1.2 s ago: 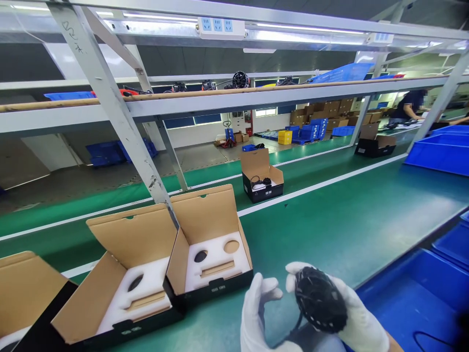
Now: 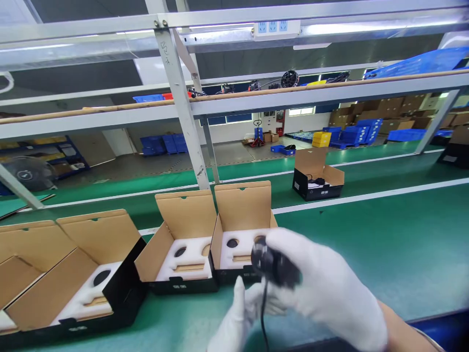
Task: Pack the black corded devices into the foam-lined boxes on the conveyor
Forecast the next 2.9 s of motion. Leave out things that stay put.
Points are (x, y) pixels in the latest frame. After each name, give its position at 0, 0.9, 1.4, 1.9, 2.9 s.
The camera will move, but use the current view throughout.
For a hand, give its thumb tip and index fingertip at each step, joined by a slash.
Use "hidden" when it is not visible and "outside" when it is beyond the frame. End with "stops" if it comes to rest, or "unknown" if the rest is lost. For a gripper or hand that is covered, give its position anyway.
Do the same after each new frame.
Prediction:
round black corded device: (273, 263) (283, 238) (285, 239) (289, 236) (277, 217)
right hand: (272, 267)/(264, 246) (280, 234)/(280, 228) (269, 216)/(267, 213) (279, 224)/(274, 227) (275, 215)/(272, 211)

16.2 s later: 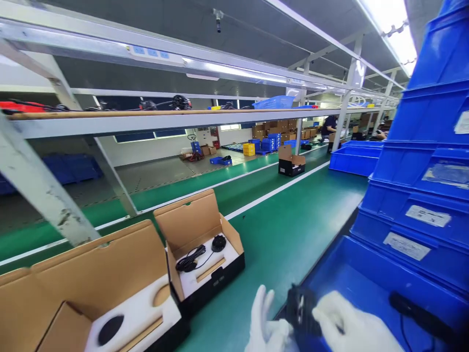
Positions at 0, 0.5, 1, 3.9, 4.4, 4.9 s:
open black cardboard box with foam insert: (201, 252) (197, 249) (175, 210) (189, 207) stops
round black corded device: (218, 243) (218, 243) (189, 211) (199, 209) stops
round black corded device: (301, 311) (239, 326) (153, 347) (188, 285) outside (157, 320)
right hand: (320, 315)/(324, 327) (213, 269)/(215, 245) (185, 223)/(188, 216) (191, 290)/(190, 282) (171, 321)/(167, 320) (177, 293)/(183, 291)

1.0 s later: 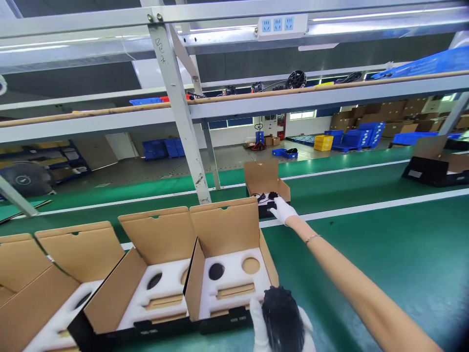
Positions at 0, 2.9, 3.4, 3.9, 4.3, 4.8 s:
open black cardboard box with foam insert: (266, 192) (331, 195) stops
round black corded device: (272, 197) (332, 200) stops
round black corded device: (282, 319) (277, 268) (284, 339) (306, 304) (334, 284) (326, 277)
right hand: (272, 208)/(273, 201) (282, 275)/(277, 265) (296, 305)/(287, 299) (326, 288)/(323, 287) (319, 253)/(310, 248) (328, 249)/(316, 242)

